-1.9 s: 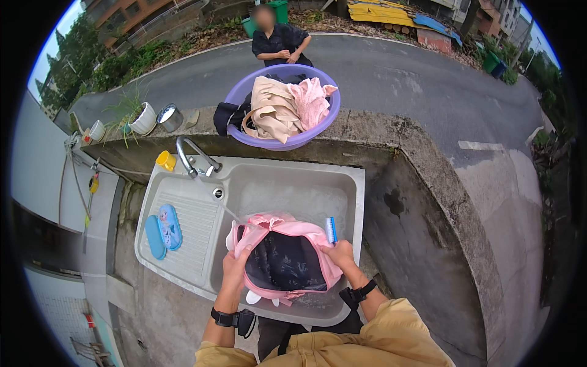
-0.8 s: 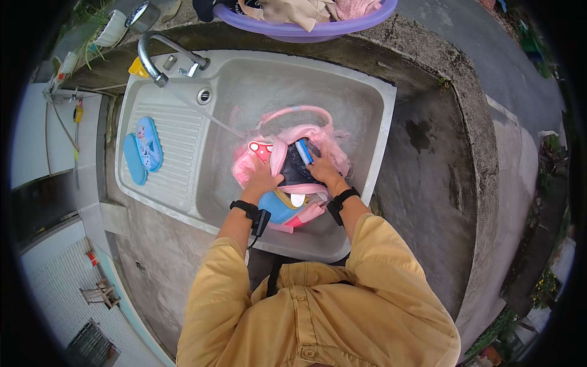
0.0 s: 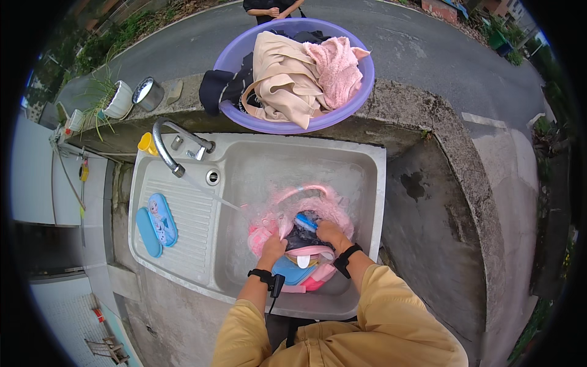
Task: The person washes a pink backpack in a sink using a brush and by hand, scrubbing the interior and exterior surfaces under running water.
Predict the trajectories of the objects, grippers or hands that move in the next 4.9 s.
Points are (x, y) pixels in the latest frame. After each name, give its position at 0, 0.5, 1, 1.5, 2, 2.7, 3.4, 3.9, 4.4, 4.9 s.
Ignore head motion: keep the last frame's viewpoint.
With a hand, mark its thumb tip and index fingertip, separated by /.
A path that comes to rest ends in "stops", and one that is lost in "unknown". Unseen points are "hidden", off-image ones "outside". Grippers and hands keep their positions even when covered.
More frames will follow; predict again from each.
pink backpack: (301, 243) (299, 238) (290, 241) (278, 256) (292, 264) (300, 243) (301, 241) (302, 238) (300, 241) (283, 240)
blue and pink scrub brush: (307, 223) (352, 216) stops
left hand: (283, 242)/(276, 232) (261, 248)/(262, 248) (277, 245)/(279, 243) (261, 256)/(264, 249) (283, 274)/(281, 254) (288, 262)/(292, 249) (262, 248)/(255, 248) (277, 250)/(270, 239) (266, 259)/(262, 242) (288, 256)/(273, 230)
right hand: (317, 229)/(318, 225) (310, 255)/(318, 233) (319, 252)/(320, 237) (308, 255)/(307, 249) (312, 253)/(314, 240) (340, 238)/(331, 223) (304, 246)/(306, 237) (326, 226)/(331, 213) (342, 220)/(354, 199) (319, 247)/(317, 220)

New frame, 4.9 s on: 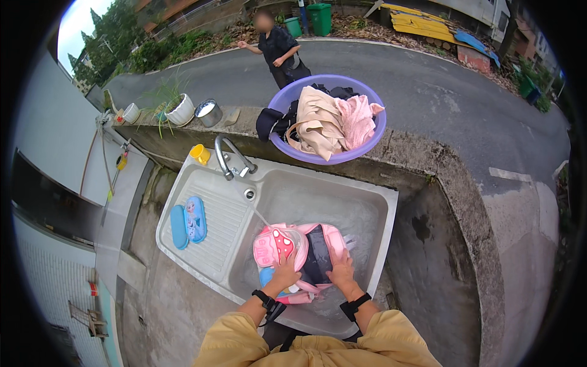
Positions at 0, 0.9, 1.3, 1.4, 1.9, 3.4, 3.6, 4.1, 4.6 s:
pink backpack: (301, 260) (304, 260) (308, 260) (310, 261) (313, 262) (318, 258) (319, 259) (309, 266) (291, 266)
left hand: (301, 275)/(294, 249) (325, 268)/(317, 260) (313, 249)/(306, 247) (307, 250)/(302, 247) (300, 252)/(300, 248) (294, 268)/(299, 270) (295, 268)/(299, 271) (284, 267)/(285, 267) (271, 261)/(274, 259)
right hand: (331, 273)/(335, 248) (334, 281)/(337, 276) (343, 268)/(348, 261) (346, 266)/(350, 259) (354, 257)/(353, 245) (322, 282)/(328, 264) (322, 281)/(329, 267) (320, 282)/(324, 267) (328, 299)/(318, 273)

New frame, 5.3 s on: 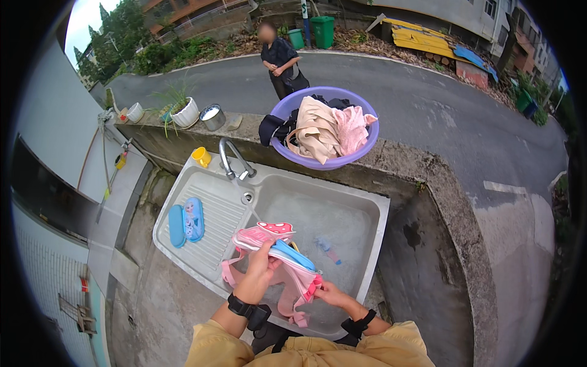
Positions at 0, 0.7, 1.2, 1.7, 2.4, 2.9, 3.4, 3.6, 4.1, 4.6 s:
pink backpack: (275, 266) (314, 246) (318, 239) (310, 240) (318, 240) (340, 238) (322, 243) (317, 254) (306, 249) (294, 256)
left hand: (273, 240)/(277, 239) (268, 264)/(265, 260) (294, 266)/(294, 266) (293, 257)/(292, 258) (284, 256)/(275, 259) (311, 260)/(312, 261) (291, 259)/(289, 255) (281, 258)/(278, 251) (272, 258)/(267, 250) (309, 267)/(296, 247)
right hand: (312, 291)/(307, 282) (346, 256)/(342, 255) (316, 278)/(319, 258) (314, 288)/(317, 261) (344, 248)/(341, 245) (375, 247)/(370, 244) (361, 244)/(356, 240) (366, 243)/(359, 242) (361, 238)/(367, 236) (323, 273)/(320, 251)

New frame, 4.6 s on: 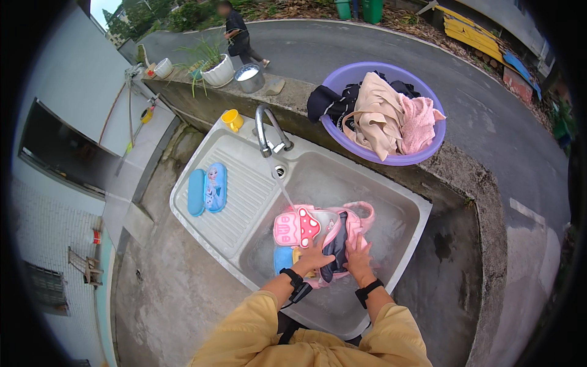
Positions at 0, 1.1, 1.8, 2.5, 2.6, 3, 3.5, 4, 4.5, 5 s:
pink backpack: (319, 242) (328, 241) (331, 243) (337, 247) (337, 244) (336, 239) (332, 245) (329, 250) (302, 260) (307, 260)
left hand: (333, 259)/(323, 234) (329, 248)/(325, 234) (273, 251)/(276, 237) (337, 245)/(330, 231) (328, 242)/(319, 234) (304, 250)/(308, 250) (303, 258)/(304, 256) (308, 250)/(309, 250) (295, 261)/(297, 251) (322, 254)/(323, 242)
right hand: (345, 266)/(347, 241) (361, 249)/(368, 249) (383, 240)/(391, 233) (319, 268)/(337, 251) (338, 257)/(361, 250) (346, 267)/(360, 239) (343, 265)/(358, 247) (352, 288)/(349, 266) (336, 298)/(341, 268) (359, 299)/(362, 271)

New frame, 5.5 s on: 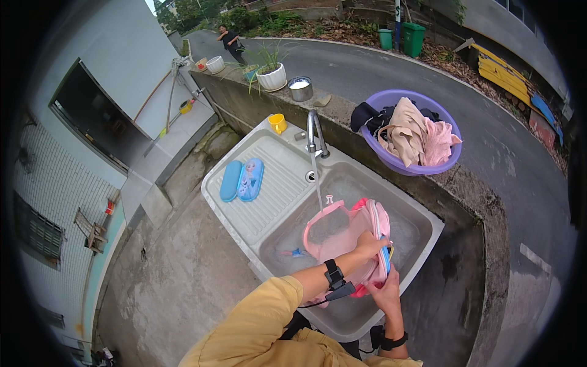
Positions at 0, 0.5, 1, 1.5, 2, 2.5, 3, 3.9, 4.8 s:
pink backpack: (353, 248) (370, 250) (377, 254) (342, 247) (357, 245) (349, 242) (351, 243) (352, 237) (355, 259)
left hand: (388, 241)/(382, 240) (340, 262)/(332, 263) (338, 263)/(342, 267) (308, 248)/(297, 235) (334, 259)/(313, 245) (318, 270)/(315, 269) (319, 263)/(315, 258) (328, 253)/(329, 242) (327, 249)/(325, 244)
right hand: (373, 282)/(392, 263) (406, 262)/(408, 259) (414, 264)/(417, 256) (389, 259)/(390, 250) (374, 261)/(394, 239) (358, 273)/(371, 253) (366, 272)/(369, 269) (365, 258)/(365, 250) (391, 275)/(386, 269)

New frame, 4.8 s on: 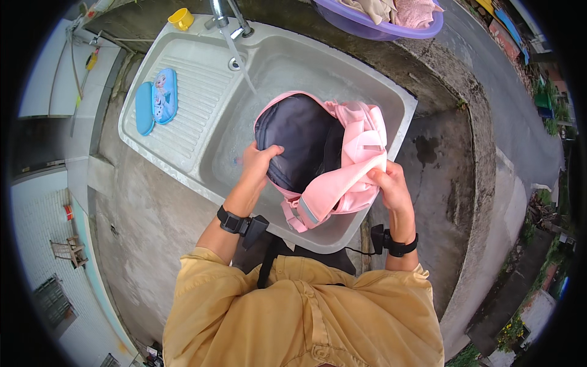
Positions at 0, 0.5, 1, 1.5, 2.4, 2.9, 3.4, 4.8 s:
pink backpack: (319, 154) (311, 147) (293, 142) (282, 141) (285, 144) (252, 134) (248, 140) (273, 143)
left hand: (280, 148)/(276, 141) (270, 148)/(257, 132) (301, 161)/(295, 130) (298, 170)/(293, 149) (240, 136)/(240, 129) (211, 134)/(213, 124) (230, 149)/(234, 144) (255, 167)/(251, 157)
right hand: (371, 171)/(363, 163) (364, 145)/(374, 129) (319, 161)/(326, 129) (313, 162)/(316, 155) (332, 155)/(331, 155) (316, 145)/(315, 147) (271, 133)/(282, 138) (305, 159)/(314, 157)

